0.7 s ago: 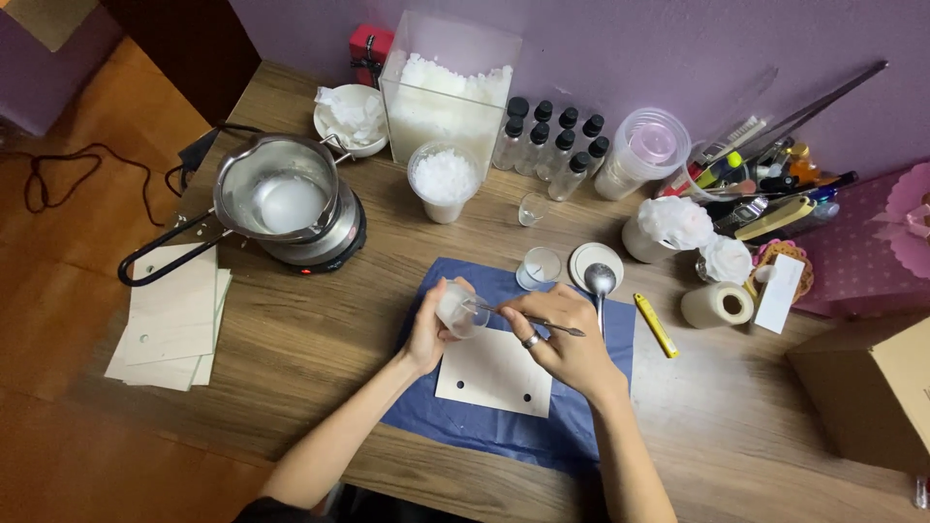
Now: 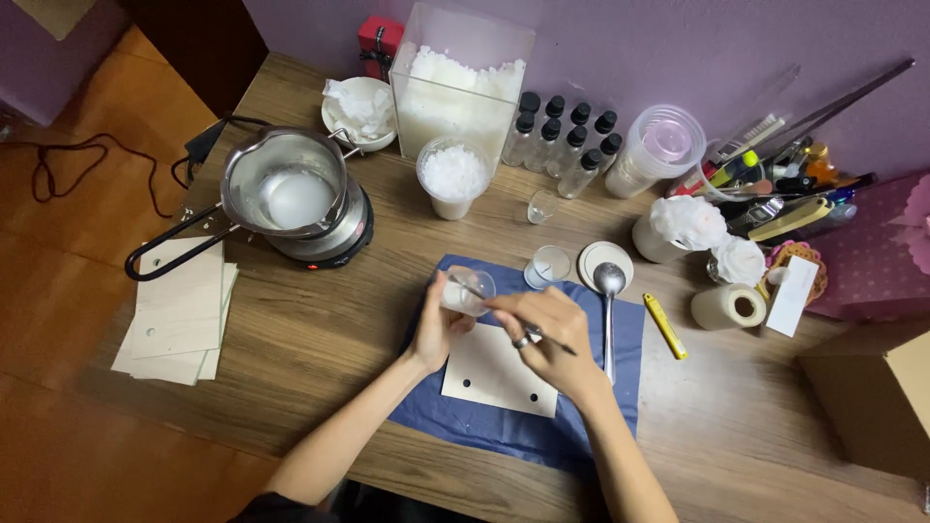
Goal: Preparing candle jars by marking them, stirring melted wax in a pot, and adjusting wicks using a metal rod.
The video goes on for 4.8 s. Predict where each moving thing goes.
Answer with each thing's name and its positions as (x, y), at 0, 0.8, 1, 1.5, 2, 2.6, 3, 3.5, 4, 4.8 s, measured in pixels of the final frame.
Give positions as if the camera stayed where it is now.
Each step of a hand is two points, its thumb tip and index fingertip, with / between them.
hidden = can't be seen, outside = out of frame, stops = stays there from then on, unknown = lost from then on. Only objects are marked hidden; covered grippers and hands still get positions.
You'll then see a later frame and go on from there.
thin metal rod: (513, 317) (549, 291) (551, 284) (547, 295) (545, 297) (543, 321) (541, 340) (533, 328) (536, 346) (540, 329)
left hand: (438, 264)/(474, 289) (437, 271)/(459, 262) (433, 270)/(453, 259) (425, 269)/(468, 274) (442, 271)/(470, 255) (444, 279)/(458, 257) (447, 273)/(466, 266) (439, 269)/(463, 271) (437, 278)/(467, 279) (450, 283)/(464, 271)
right hand: (492, 310)/(484, 309) (530, 269)/(509, 289) (560, 261)/(535, 276) (527, 277)/(516, 299) (532, 276)/(513, 298) (521, 304)/(509, 323) (509, 335)/(502, 341) (508, 318)/(499, 322) (513, 328)/(512, 361) (512, 309)/(505, 342)

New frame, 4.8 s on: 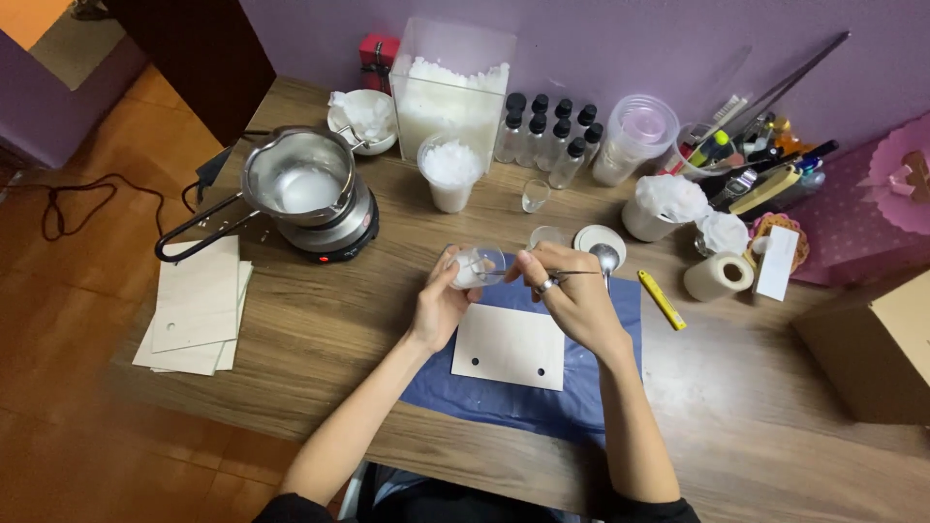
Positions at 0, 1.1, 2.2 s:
thin metal rod: (543, 272) (548, 262) (553, 243)
left hand: (457, 258)/(469, 249) (467, 267)/(458, 237) (491, 283)/(473, 237)
right hand: (517, 253)/(513, 289) (539, 235)/(520, 270) (539, 234)/(531, 229)

